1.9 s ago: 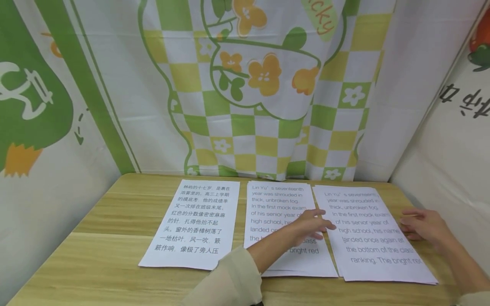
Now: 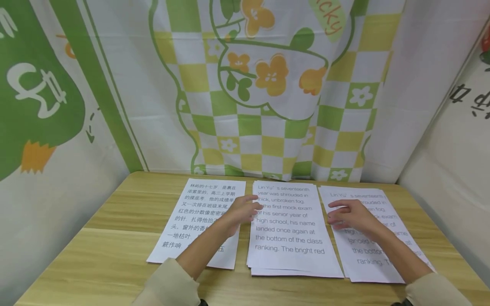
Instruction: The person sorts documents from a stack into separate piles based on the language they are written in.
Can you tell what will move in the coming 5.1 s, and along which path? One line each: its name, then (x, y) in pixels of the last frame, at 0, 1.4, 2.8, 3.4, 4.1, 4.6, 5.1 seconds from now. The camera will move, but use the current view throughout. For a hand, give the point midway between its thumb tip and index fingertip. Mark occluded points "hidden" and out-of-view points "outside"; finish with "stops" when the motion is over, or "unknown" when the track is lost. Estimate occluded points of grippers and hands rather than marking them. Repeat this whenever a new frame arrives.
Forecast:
white sheet with English text: (291, 223) (291, 223) (290, 225) (289, 225) (294, 224) (297, 224) (304, 226)

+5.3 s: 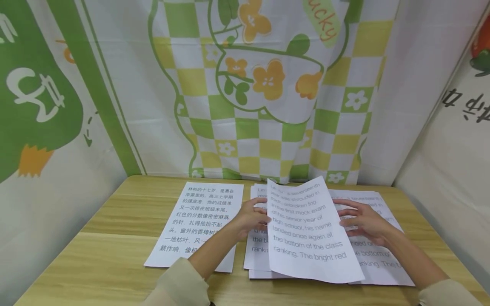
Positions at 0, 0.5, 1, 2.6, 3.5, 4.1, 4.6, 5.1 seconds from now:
white sheet with English text: (307, 229) (320, 231) (334, 232) (375, 233) (371, 233) stops
left hand: (262, 209) (274, 208) (285, 209) (328, 226) (328, 224) (328, 223) (314, 217) (279, 205)
right hand: (326, 209) (337, 209) (351, 211) unknown

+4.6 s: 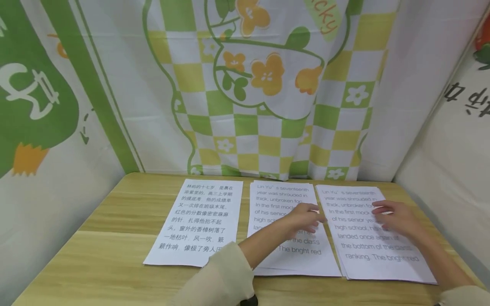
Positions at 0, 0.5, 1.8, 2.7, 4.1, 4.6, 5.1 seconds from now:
left hand: (314, 214) (278, 202) (246, 200) (244, 198) (246, 201) (248, 205) (252, 207)
right hand: (364, 209) (329, 208) (314, 204) (314, 204) (314, 205) (312, 208) (316, 207)

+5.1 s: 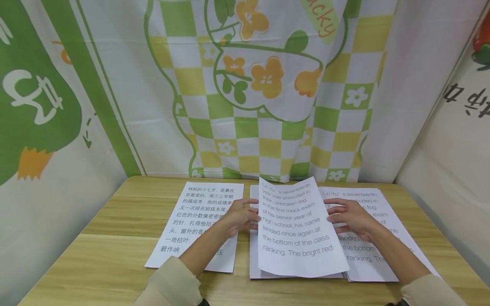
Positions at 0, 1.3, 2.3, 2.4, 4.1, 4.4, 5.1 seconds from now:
white sheet with English text: (296, 226) (322, 227) (342, 227) (344, 227) (370, 231) (373, 231) (374, 230)
left hand: (253, 209) (277, 206) (293, 209) (295, 210) (325, 222) stops
right hand: (317, 209) (342, 207) (355, 203) (357, 204) unknown

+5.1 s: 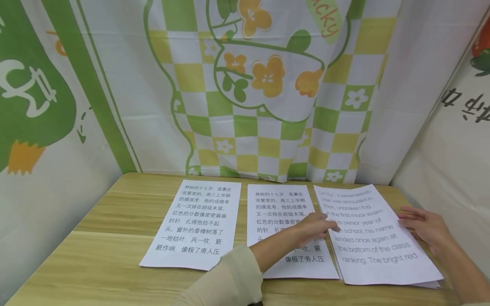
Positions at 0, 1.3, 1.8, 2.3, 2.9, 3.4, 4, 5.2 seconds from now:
left hand: (325, 221) (309, 216) (288, 208) (267, 197) (250, 191) (249, 192) (249, 192) (246, 190)
right hand: (390, 212) (381, 212) (351, 204) (326, 205) (311, 201) (305, 198) stops

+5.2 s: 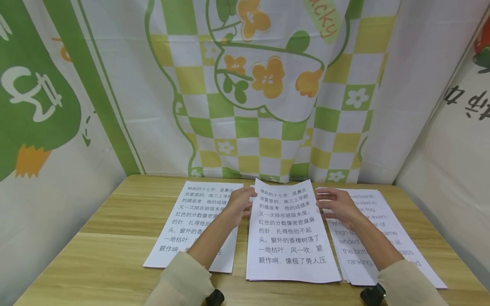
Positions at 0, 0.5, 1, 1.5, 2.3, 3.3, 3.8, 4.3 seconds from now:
white sheet with Chinese text: (288, 229) (289, 230) (290, 231) (291, 231) (289, 227) (277, 225) (254, 225) (237, 226)
left hand: (248, 190) (247, 194) (252, 200) (252, 201) (249, 197) (237, 190) (219, 188) (206, 189)
right hand: (308, 196) (309, 199) (309, 199) (310, 199) (310, 197) (299, 195) (278, 194) (263, 197)

